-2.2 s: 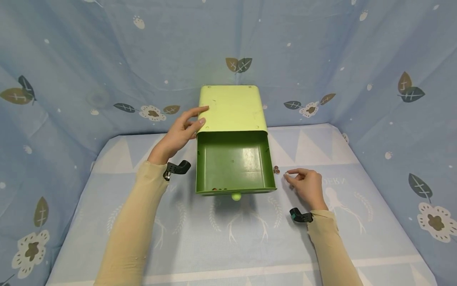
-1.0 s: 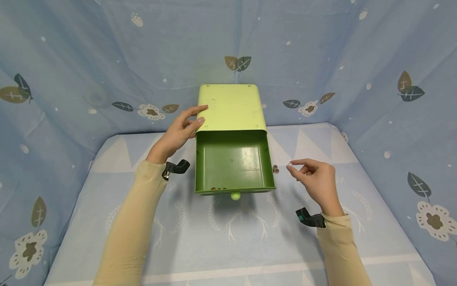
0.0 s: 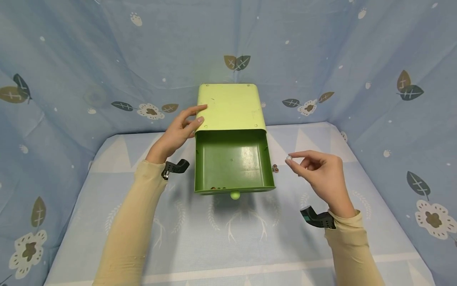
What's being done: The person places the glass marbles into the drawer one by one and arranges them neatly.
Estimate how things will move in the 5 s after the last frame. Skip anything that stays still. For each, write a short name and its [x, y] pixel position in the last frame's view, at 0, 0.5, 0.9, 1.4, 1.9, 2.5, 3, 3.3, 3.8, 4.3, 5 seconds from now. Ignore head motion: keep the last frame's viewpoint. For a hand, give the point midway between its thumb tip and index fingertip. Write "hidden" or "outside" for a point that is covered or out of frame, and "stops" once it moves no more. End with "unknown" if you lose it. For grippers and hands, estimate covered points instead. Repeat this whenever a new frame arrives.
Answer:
clear glass marble: [288, 158] [284, 157] [274, 155] [268, 150] [259, 147] [249, 143] [241, 139] [235, 140] [226, 142] [218, 151] [212, 160]
right hand: [287, 161] [282, 160] [274, 158] [267, 154] [257, 151] [247, 146] [239, 143] [233, 143] [224, 146] [217, 153] [209, 162]

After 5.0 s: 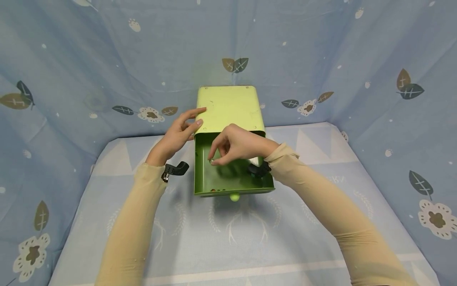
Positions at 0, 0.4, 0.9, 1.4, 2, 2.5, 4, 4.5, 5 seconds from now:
clear glass marble: [211, 161] [210, 166] [211, 169] [212, 169] [212, 170] [215, 189] hidden hidden hidden
right hand: [209, 163] [208, 168] [209, 171] [209, 172] [210, 172] [211, 170] [230, 153] [255, 145] [274, 140]

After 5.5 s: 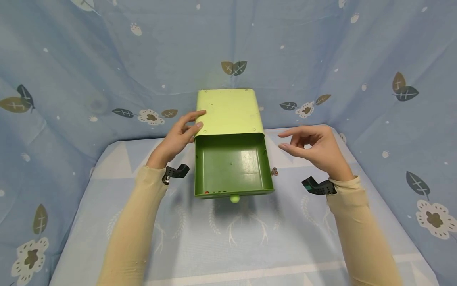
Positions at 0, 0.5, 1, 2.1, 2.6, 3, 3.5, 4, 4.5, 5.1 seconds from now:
right hand: [281, 142] [285, 146] [287, 148] [289, 159] [285, 167] [281, 172] [277, 173] stops

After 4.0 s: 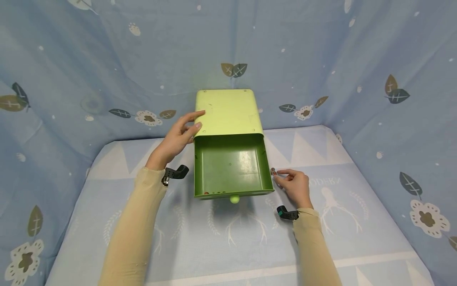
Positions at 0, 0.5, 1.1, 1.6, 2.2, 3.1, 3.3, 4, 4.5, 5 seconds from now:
orange glass marble: [275, 173] [274, 173] [275, 173] [276, 174] [284, 167] [288, 152] [285, 149] [267, 143] [255, 139] [239, 135]
right hand: [274, 176] [272, 175] [272, 175] [274, 174] [281, 167] [284, 153] [281, 150] [264, 145] [251, 142] [235, 139]

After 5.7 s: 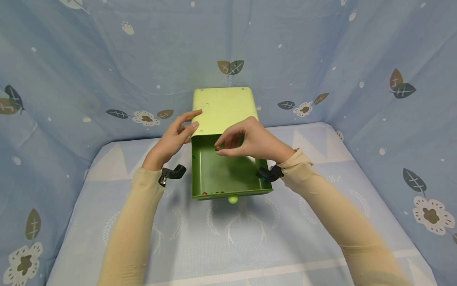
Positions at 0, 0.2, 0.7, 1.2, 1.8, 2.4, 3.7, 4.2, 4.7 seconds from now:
orange glass marble: [218, 148] [215, 153] [211, 162] [209, 169] [208, 175] [209, 177] [207, 195] stops
right hand: [216, 152] [213, 157] [209, 166] [207, 173] [207, 178] [207, 177] [234, 150] [259, 131] [276, 122]

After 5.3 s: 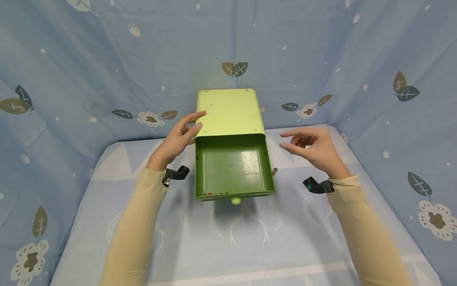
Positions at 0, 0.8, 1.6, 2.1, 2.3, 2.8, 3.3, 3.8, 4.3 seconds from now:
reddish swirled glass marble: [276, 169] [276, 169] [276, 169] [276, 169] [276, 169] [275, 169] [275, 170] [278, 166] [280, 157]
right hand: [281, 142] [277, 158] [276, 168] [275, 170] [274, 171] [272, 172] [274, 172] [276, 169] [278, 159]

